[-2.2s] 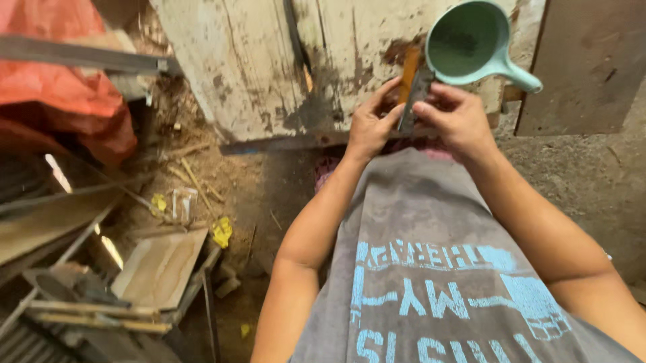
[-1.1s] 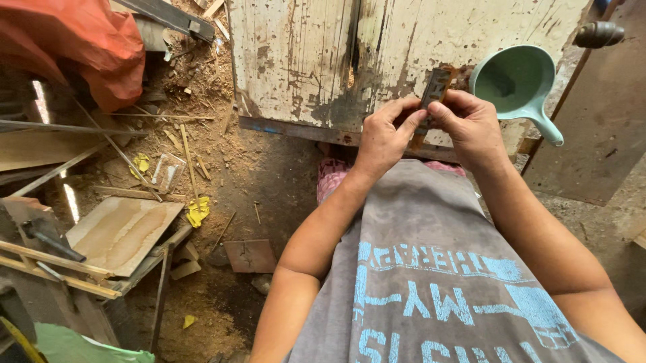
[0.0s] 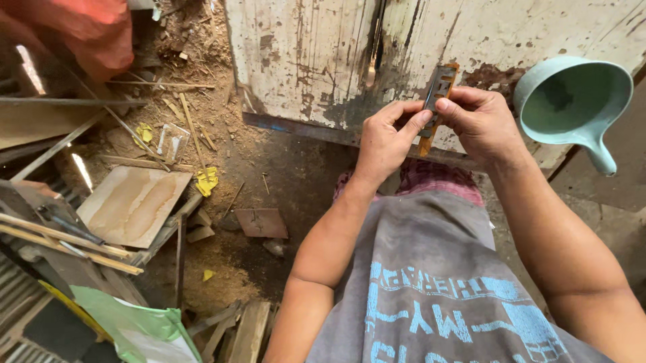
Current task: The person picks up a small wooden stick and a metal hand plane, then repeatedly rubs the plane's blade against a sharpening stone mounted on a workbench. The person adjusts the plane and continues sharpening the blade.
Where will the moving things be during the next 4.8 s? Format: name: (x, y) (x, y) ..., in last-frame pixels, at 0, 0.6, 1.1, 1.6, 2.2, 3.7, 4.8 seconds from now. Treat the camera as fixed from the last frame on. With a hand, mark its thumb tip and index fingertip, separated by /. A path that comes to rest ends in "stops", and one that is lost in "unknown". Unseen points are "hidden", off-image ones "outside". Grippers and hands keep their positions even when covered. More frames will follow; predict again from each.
metal planer blade in slotted holder: (434, 101) (450, 83) (460, 58) (434, 22) outside (431, 72) (434, 71)
small orange-brown wooden stick: (441, 109) (455, 91) (462, 69) (436, 32) (410, 1) (441, 79) (444, 72)
left hand: (428, 114)/(424, 105) (444, 94)/(439, 87) (386, 53)/(388, 46) outside outside (428, 79)/(423, 72) (432, 76)/(428, 70)
right hand: (442, 104)/(435, 97) (460, 87)/(451, 80) (468, 57)/(459, 55) (445, 21)/(436, 19) outside/(402, 0) (452, 73)/(442, 70) (449, 74)/(441, 61)

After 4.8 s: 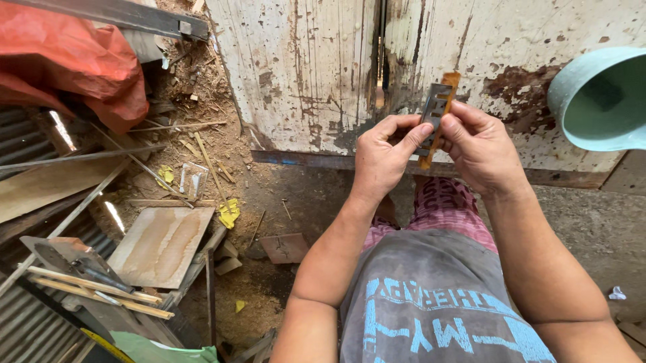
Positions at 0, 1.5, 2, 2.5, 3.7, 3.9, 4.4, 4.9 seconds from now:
metal planer blade in slotted holder: (431, 118) (435, 97) (444, 66) (424, 43) (385, 33) (401, 28) (381, 24) (384, 27)
small orange-brown wooden stick: (442, 119) (445, 96) (450, 71) (429, 47) (393, 30) (410, 30) (389, 23) (392, 24)
left hand: (428, 127)/(424, 118) (430, 105)/(429, 97) (376, 61)/(377, 62) outside outside outside outside outside
right hand: (448, 118)/(438, 105) (445, 102)/(438, 93) (455, 64)/(442, 66) (435, 35)/(426, 35) (392, 27)/(393, 29) (406, 25)/(402, 27) (384, 23)/(387, 25) (386, 21)/(387, 17)

